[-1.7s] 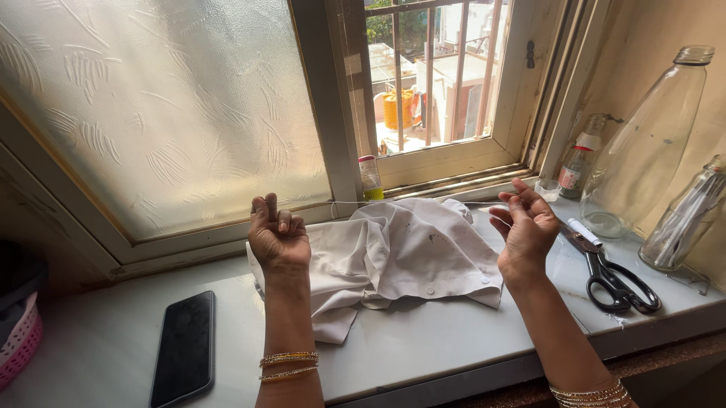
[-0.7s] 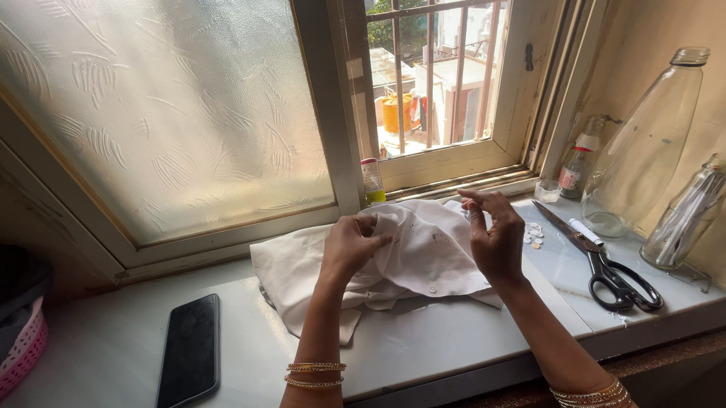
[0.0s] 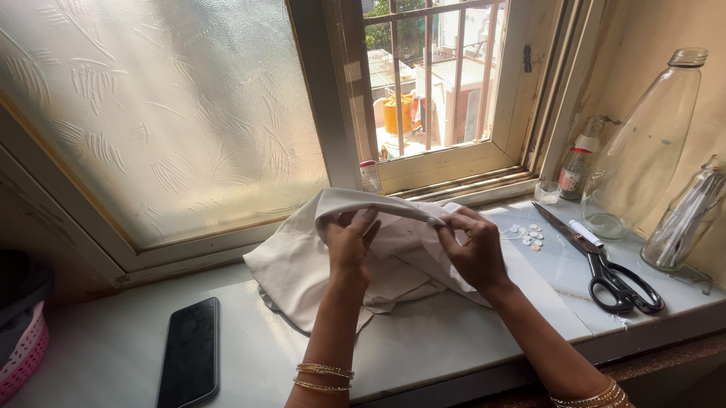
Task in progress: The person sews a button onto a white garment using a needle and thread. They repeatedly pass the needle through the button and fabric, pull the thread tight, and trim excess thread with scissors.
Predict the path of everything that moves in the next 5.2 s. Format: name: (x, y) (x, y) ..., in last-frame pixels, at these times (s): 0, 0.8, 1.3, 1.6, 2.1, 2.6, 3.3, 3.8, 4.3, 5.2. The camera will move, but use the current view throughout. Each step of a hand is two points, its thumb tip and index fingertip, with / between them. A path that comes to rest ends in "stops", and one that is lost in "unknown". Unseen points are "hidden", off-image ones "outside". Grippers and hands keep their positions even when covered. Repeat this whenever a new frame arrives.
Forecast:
white garment: (380, 261) (383, 270) (380, 268) (385, 274) (386, 274) (387, 275) (386, 275) (391, 278) (389, 273) (386, 274)
needle with white thread: (445, 222) (421, 231) (435, 229) (428, 233) (415, 232) (423, 235) (414, 234) (429, 235) (420, 228) (447, 212)
left hand: (375, 214)/(353, 202) (392, 222)/(391, 222) (392, 217)/(394, 193) (422, 236)/(410, 229) (406, 226)/(406, 236) (421, 231)/(416, 248) (410, 230)/(410, 245) (424, 229)/(422, 244) (413, 220)/(413, 235) (412, 228)/(411, 229)
right hand: (438, 227)/(434, 221) (416, 242)/(415, 223) (431, 236)/(429, 238) (426, 235)/(426, 234) (420, 242)/(420, 234) (423, 241)/(430, 235) (419, 240)/(419, 232) (435, 234)/(439, 231) (426, 233)/(428, 226) (453, 214)/(446, 206)

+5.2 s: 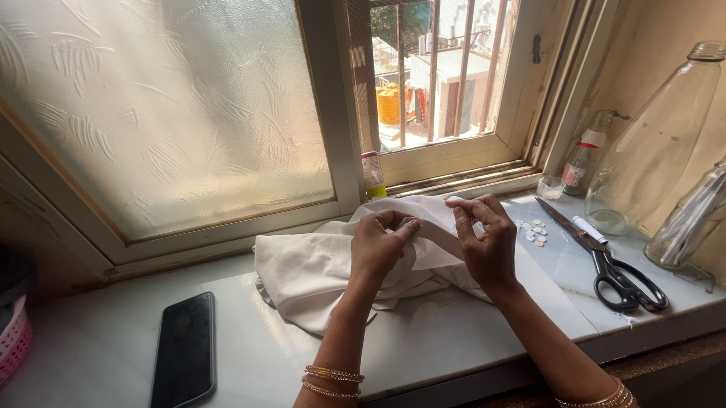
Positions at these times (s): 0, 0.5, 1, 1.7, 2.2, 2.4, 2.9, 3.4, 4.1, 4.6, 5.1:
white garment: (388, 267) (399, 266) (401, 270) (400, 272) (399, 276) (394, 277) (390, 274) (390, 274) (394, 270) (393, 269) (404, 268)
needle with white thread: (451, 205) (448, 209) (427, 222) (427, 223) (437, 228) (463, 219) (437, 218) (441, 232) (486, 216) (514, 204) (624, 242)
left hand: (415, 221)/(414, 222) (414, 219)/(411, 216) (412, 221)/(409, 217) (423, 220)/(422, 226) (432, 222)/(430, 230) (423, 219)/(423, 226) (418, 220)/(417, 223) (410, 218)/(410, 226) (421, 222)/(420, 219) (402, 214)/(399, 212) (409, 206)/(408, 203)
right hand: (458, 208)/(451, 199) (449, 215)/(446, 196) (434, 229)/(432, 217) (435, 230)/(436, 221) (439, 226)/(447, 224) (471, 203)/(472, 202) (442, 224)/(439, 214) (445, 228)/(451, 224) (504, 197)/(497, 186) (532, 187)/(529, 181) outside

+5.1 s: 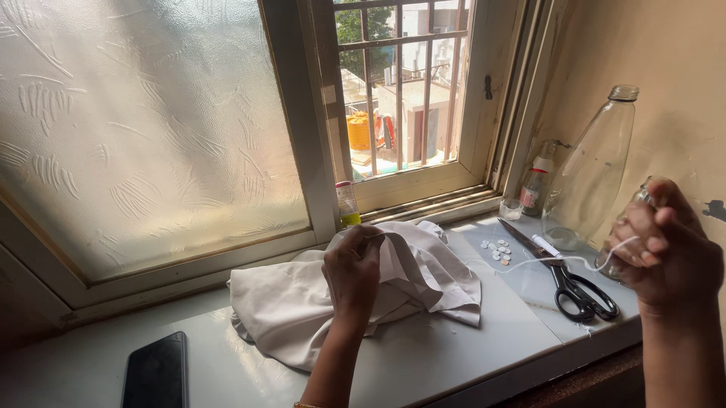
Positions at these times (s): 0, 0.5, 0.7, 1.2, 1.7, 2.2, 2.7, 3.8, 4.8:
needle with white thread: (567, 258) (521, 295) (524, 295) (520, 284) (500, 285) stops
small white button: hidden hidden (504, 256) (430, 245) (393, 256) (393, 252) (373, 246) (385, 244) (389, 247)
left hand: (378, 234)/(378, 232) (384, 236)/(388, 240) (389, 243)/(392, 233) (387, 251)/(389, 226) (393, 254)/(388, 230) (386, 250)/(382, 231) (365, 245)/(356, 223) (380, 245)/(368, 226) (381, 247)/(372, 230)
right hand: (667, 218)/(654, 198) (513, 254)/(512, 251) (507, 257)/(509, 256) (434, 248)/(435, 243) (402, 259)/(400, 251) (403, 260)/(397, 250) (407, 267)/(389, 259) (389, 264)/(380, 266) (400, 254)/(398, 249)

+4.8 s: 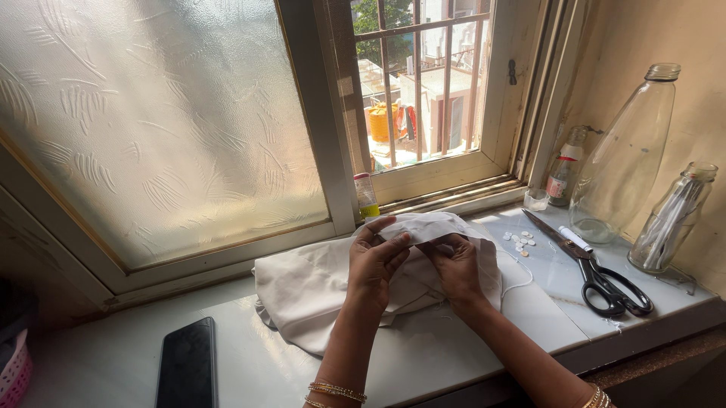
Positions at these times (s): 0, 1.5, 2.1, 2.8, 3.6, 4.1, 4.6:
needle with white thread: (522, 279) (522, 277) (520, 277) (520, 277) (506, 270) (436, 235) (547, 189)
right hand: (422, 243)/(420, 238) (426, 241)/(421, 234) (428, 244)/(423, 234) (432, 240)/(425, 233) (416, 247)/(416, 236) (455, 219)/(454, 216) (659, 155)/(663, 154)

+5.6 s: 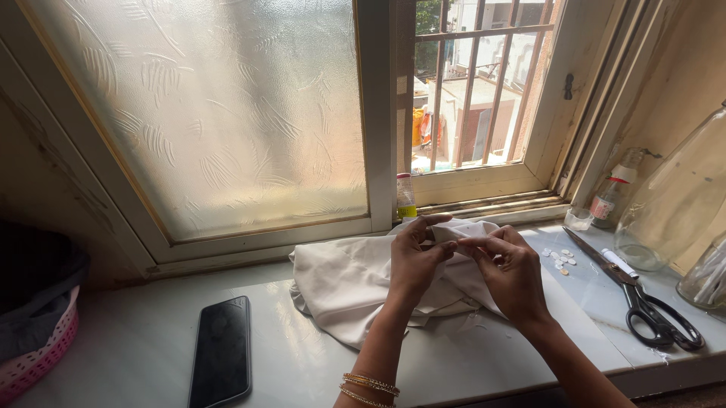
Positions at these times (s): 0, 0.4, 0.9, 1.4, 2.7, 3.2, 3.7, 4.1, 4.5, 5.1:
white garment: (422, 288) (426, 288) (431, 288) (427, 289) (417, 265) (421, 271) (418, 267) (422, 273) (428, 270) (427, 279)
needle with white thread: (458, 244) (457, 246) (459, 249) (463, 241) (485, 238) (538, 241) (611, 244) (438, 273) (465, 246) (453, 253)
left hand: (455, 244)/(450, 218) (455, 248)/(450, 217) (451, 250)/(455, 216) (454, 248)/(450, 211) (443, 240)/(409, 187) (446, 240)/(412, 193) (438, 239)/(401, 190) (457, 245)/(425, 200) (449, 235)/(433, 206) (450, 239)/(432, 206)
right hand: (469, 250)/(460, 238) (467, 253)/(459, 239) (463, 249)/(472, 228) (455, 273)/(461, 250) (581, 261)/(576, 262) unknown

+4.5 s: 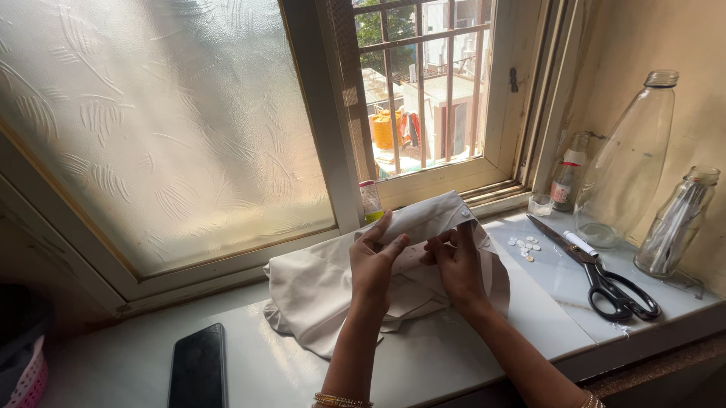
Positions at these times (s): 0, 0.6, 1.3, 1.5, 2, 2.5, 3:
right hand: (435, 244)/(446, 226) (421, 250)/(417, 248) (426, 245)/(424, 240) stops

